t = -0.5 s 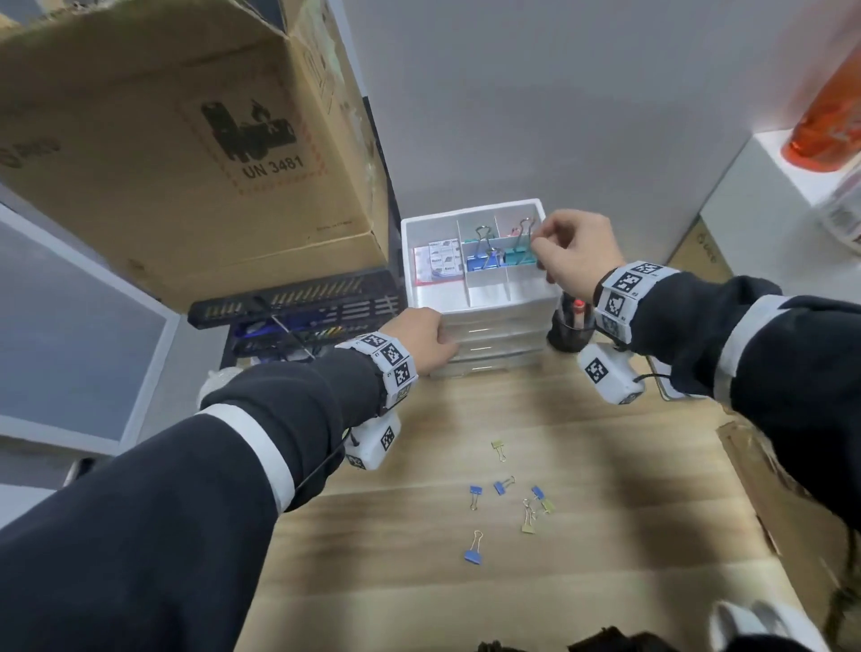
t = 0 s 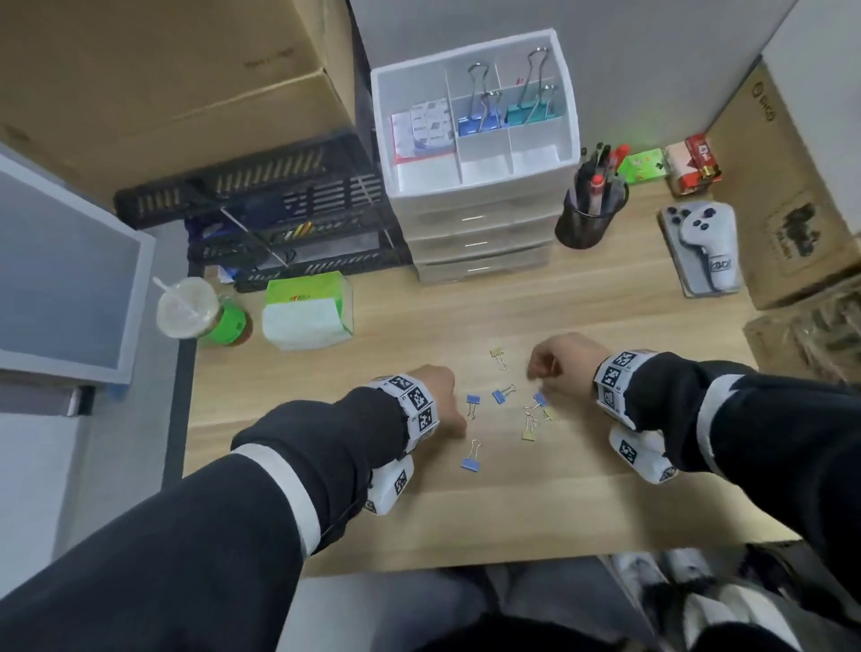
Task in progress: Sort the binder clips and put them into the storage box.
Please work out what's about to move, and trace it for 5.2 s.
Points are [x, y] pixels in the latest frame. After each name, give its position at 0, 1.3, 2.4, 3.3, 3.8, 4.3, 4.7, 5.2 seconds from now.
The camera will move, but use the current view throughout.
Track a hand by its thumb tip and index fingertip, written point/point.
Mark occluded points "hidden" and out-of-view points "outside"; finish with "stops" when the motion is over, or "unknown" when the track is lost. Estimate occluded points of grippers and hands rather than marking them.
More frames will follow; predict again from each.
left hand: [460, 425]/[439, 414] [441, 408]/[442, 414] [518, 335]/[506, 323] [410, 164]/[399, 165] [413, 185]/[403, 188] [416, 210]/[412, 216] [452, 307]/[449, 309] [487, 361]/[506, 352]
right hand: [552, 379]/[537, 381] [512, 391]/[500, 385] [499, 309]/[490, 322] [484, 130]/[481, 128] unknown

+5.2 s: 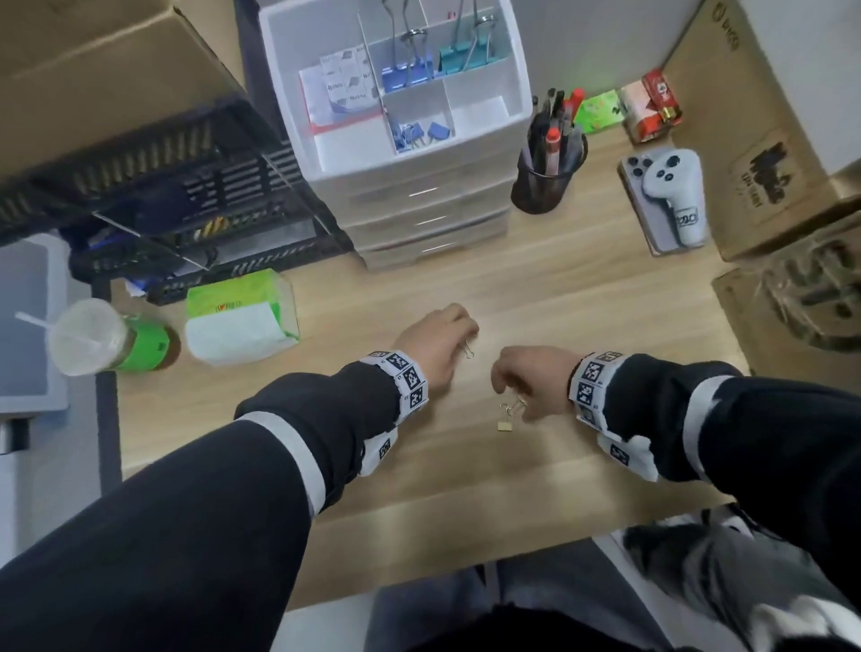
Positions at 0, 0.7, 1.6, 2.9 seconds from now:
small yellow binder clip: [468, 351] hidden [436, 406] hidden
left hand: [452, 350]/[471, 337] [428, 367]/[430, 368] [435, 399]/[428, 398] [343, 144]/[341, 118]
right hand: [529, 414]/[505, 393] [509, 403]/[516, 410] [480, 395]/[484, 406] [462, 88]/[479, 72]

